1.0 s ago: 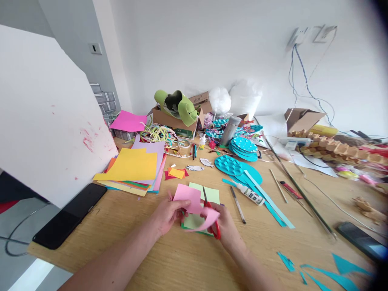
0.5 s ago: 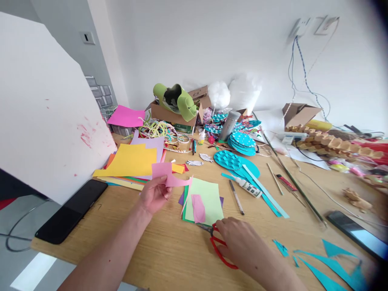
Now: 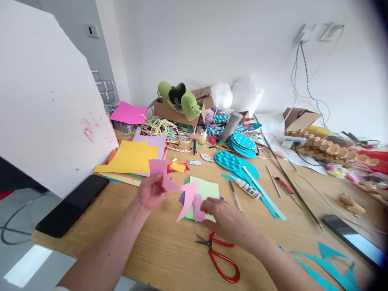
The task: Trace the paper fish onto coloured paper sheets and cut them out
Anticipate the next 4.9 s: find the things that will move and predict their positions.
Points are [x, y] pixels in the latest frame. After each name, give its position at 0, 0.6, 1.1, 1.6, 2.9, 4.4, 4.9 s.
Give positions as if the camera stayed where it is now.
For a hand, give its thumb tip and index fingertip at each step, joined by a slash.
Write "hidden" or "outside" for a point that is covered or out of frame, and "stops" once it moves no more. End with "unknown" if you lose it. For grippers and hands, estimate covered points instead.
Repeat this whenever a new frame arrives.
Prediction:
large pink paper sheet: [165, 178] [163, 202] hidden hidden [205, 183] hidden [139, 159]
small pink paper piece: [198, 208] [200, 212] [179, 173] [173, 167] [195, 168] stops
light green paper sheet: [207, 193] [207, 193] [207, 193] [207, 193] [207, 193] [207, 203] [212, 199]
left hand: [164, 176]/[163, 178] [164, 206]/[164, 212] unknown
right hand: [205, 223]/[202, 217] [198, 212]/[196, 202] [179, 170]/[182, 166] [181, 162]/[183, 159] [216, 188]/[218, 195] [211, 192]/[211, 180] [223, 183]/[222, 184]

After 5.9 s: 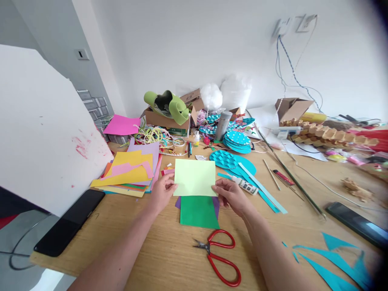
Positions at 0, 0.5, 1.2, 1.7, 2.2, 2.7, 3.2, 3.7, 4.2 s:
light green paper sheet: [195, 178] [198, 195] [198, 193] [191, 184] [193, 195] [193, 194] [192, 183] stops
left hand: [179, 185]/[178, 177] [172, 181]/[178, 183] [179, 183]/[184, 177] [177, 182]/[178, 175] [177, 186]/[179, 188] [178, 186]/[180, 186] [176, 181]/[170, 191] [175, 181]/[168, 192] [176, 182]/[178, 180]
right hand: [212, 186]/[216, 188] [217, 184]/[213, 186] [221, 181]/[218, 178] [205, 189]/[210, 194] [211, 186]/[211, 186] [213, 184]/[211, 183] [210, 184]/[210, 191] [209, 185]/[210, 190] [210, 183]/[210, 186]

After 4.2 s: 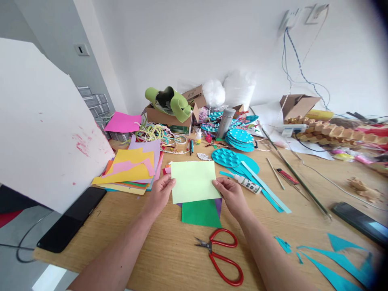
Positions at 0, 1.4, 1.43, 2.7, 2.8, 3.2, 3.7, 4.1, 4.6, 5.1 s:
light green paper sheet: [195, 181] [199, 187] [199, 187] [198, 199] [197, 200] [197, 200] [197, 203] stops
left hand: [178, 180]/[179, 178] [180, 183]/[173, 195] [181, 183]/[173, 195] [203, 215]/[202, 208] [206, 224]/[203, 209] [202, 222]/[203, 207] [206, 225]/[206, 212] [207, 230]/[206, 212] [205, 226]/[204, 213] [204, 228]/[203, 215]
right hand: [213, 181]/[212, 185] [217, 179]/[218, 188] [217, 179]/[218, 188] [210, 189]/[216, 198] [211, 191]/[217, 199] [211, 194]/[217, 204] [209, 198]/[217, 207] [208, 199]/[218, 208] [212, 185]/[209, 184] [214, 188]/[213, 189]

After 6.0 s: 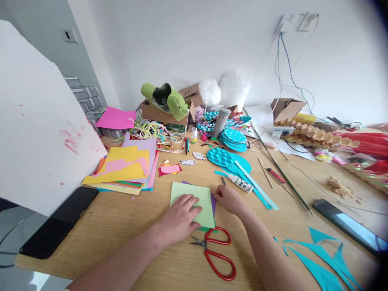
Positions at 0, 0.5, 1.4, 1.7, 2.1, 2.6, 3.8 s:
small pink paper piece: [170, 168] [170, 168] [170, 168] [169, 170] [167, 176] stops
purple paper sheet: [213, 200] [213, 198] [207, 187] stops
right hand: [217, 196]/[217, 198] [216, 187]/[214, 190] [191, 173]/[189, 171] [175, 173]/[174, 170] [174, 177]/[173, 178] [174, 177]/[172, 176] [202, 178]/[199, 178]

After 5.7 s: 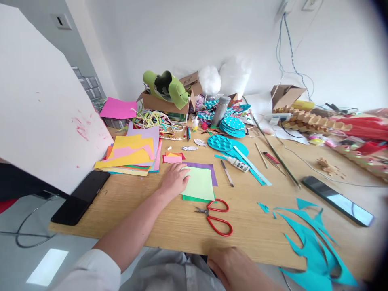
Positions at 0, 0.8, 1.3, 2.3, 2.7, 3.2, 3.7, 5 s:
small pink paper piece: [173, 159] [173, 159] [173, 159] [173, 159] [175, 162] [174, 162] [185, 143] [180, 150]
small yellow paper piece: [172, 155] [172, 155] [172, 155] [172, 155] [172, 155] [172, 155] [177, 159] [178, 161]
left hand: [188, 175]/[191, 170] [187, 175]/[192, 172] [195, 182]/[192, 169] [183, 166]/[178, 161] [184, 168]/[179, 165] [184, 168]/[180, 166] [178, 164]/[179, 160] [179, 167]/[179, 164]

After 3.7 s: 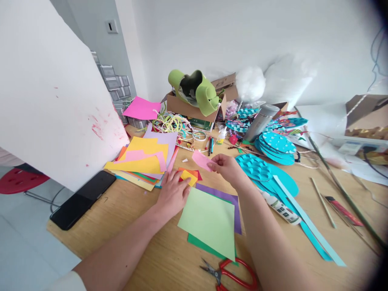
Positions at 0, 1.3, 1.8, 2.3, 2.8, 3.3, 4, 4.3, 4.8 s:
small pink paper piece: [203, 161] [196, 167] [194, 168] [196, 165] [202, 158] [194, 174] [192, 181] stops
white paper fish: [209, 167] [209, 167] [209, 167] [209, 167] [209, 167] [209, 167] [209, 167] [209, 166] [214, 173]
left hand: [189, 187]/[191, 180] [190, 190]/[190, 186] [191, 190]/[191, 186] [190, 190]/[191, 186] [189, 187]/[190, 183] [184, 179]/[186, 178] [210, 231]/[214, 213] [210, 235]/[214, 216] [207, 230]/[211, 215]
right hand: [207, 164]/[212, 166] [202, 170]/[203, 171] [202, 171]/[201, 171] [202, 169]/[202, 172] [207, 163]/[208, 166] [202, 173]/[202, 176] [230, 187]/[231, 184] [213, 171]/[210, 164] [224, 178]/[221, 172]

